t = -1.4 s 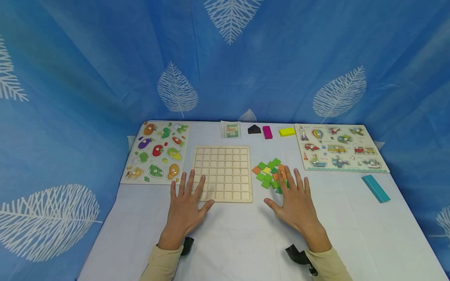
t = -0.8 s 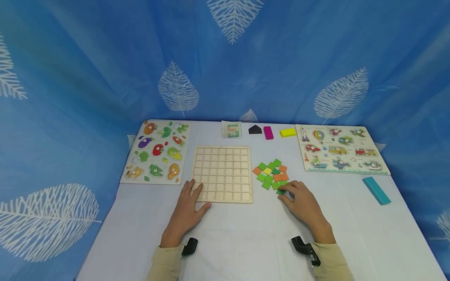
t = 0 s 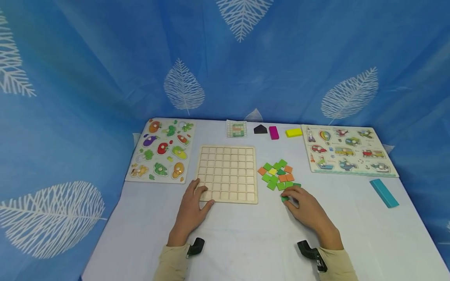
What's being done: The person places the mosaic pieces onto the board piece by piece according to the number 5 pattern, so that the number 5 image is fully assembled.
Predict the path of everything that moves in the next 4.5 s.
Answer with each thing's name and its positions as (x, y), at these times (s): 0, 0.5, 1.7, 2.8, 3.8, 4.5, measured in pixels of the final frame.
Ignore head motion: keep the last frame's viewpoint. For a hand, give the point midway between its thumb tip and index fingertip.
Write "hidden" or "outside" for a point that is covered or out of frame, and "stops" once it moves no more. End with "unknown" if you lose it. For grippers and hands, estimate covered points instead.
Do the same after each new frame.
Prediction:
dark green quarter-circle tile: (285, 199) (282, 197) (219, 156) stops
right hand: (285, 201) (281, 198) (217, 158) (250, 169) (296, 181) (292, 180)

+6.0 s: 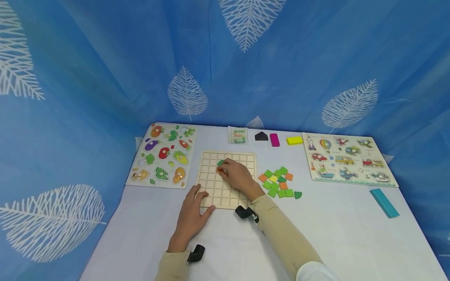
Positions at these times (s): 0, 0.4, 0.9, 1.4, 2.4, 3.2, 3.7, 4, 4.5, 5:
orange square tile: (289, 176) (289, 176) (289, 176) (289, 176) (259, 177) (220, 176) stops
right hand: (219, 172) (221, 173) (266, 173) (293, 180) (260, 178) (219, 180) (226, 183) (260, 191) (290, 193) (288, 184)

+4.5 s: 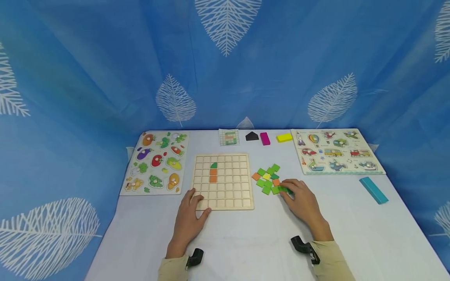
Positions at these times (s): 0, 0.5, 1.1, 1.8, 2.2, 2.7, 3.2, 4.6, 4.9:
orange square tile: (276, 183) (280, 180) (284, 178) (231, 177) (222, 179) stops
right hand: (282, 189) (280, 181) (284, 177) (232, 179) (221, 180) (220, 182) (249, 176) (255, 179) (257, 178)

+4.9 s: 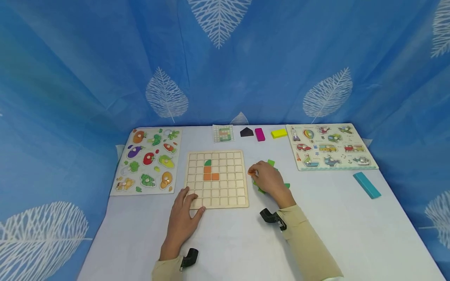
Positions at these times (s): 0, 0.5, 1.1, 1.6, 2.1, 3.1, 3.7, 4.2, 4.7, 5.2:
orange square tile: (252, 172) (249, 170) (224, 176) stops
light green square tile: (278, 186) (278, 186) (278, 186) (278, 186) (280, 186) (255, 172) (216, 162) stops
right hand: (252, 176) (248, 171) (222, 179) (229, 181) (278, 186) (254, 173) (215, 163) (214, 164) (235, 163) (260, 167)

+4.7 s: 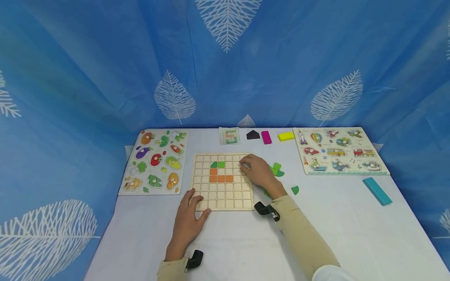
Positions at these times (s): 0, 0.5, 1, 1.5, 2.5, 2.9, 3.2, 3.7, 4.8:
light green square tile: (267, 169) (267, 169) (259, 166) (229, 165) stops
light green square tile: (277, 166) hidden hidden hidden hidden (278, 166) (276, 162) (272, 161) (237, 164)
right hand: (242, 165) (266, 170) (259, 166) (230, 166) (236, 167) (275, 166) (280, 165) (274, 162) (240, 166)

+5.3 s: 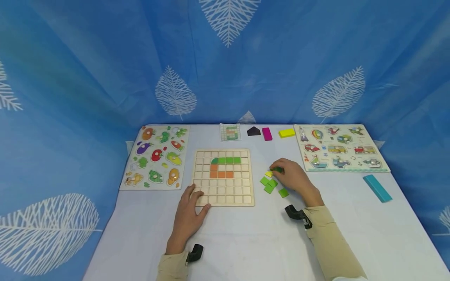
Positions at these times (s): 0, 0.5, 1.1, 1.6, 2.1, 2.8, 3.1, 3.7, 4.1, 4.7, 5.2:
yellow quarter-circle tile: (269, 173) (267, 173) (264, 170) (257, 169) (236, 174) stops
light green square tile: (284, 193) (284, 193) (284, 193) (284, 193) (284, 193) (284, 193) (284, 193) (283, 193) (265, 187) (237, 182) (238, 182)
right hand: (272, 170) (268, 174) (264, 171) (255, 170) (235, 175) (238, 183) (266, 191) (286, 195) (266, 188) (239, 186) (249, 187)

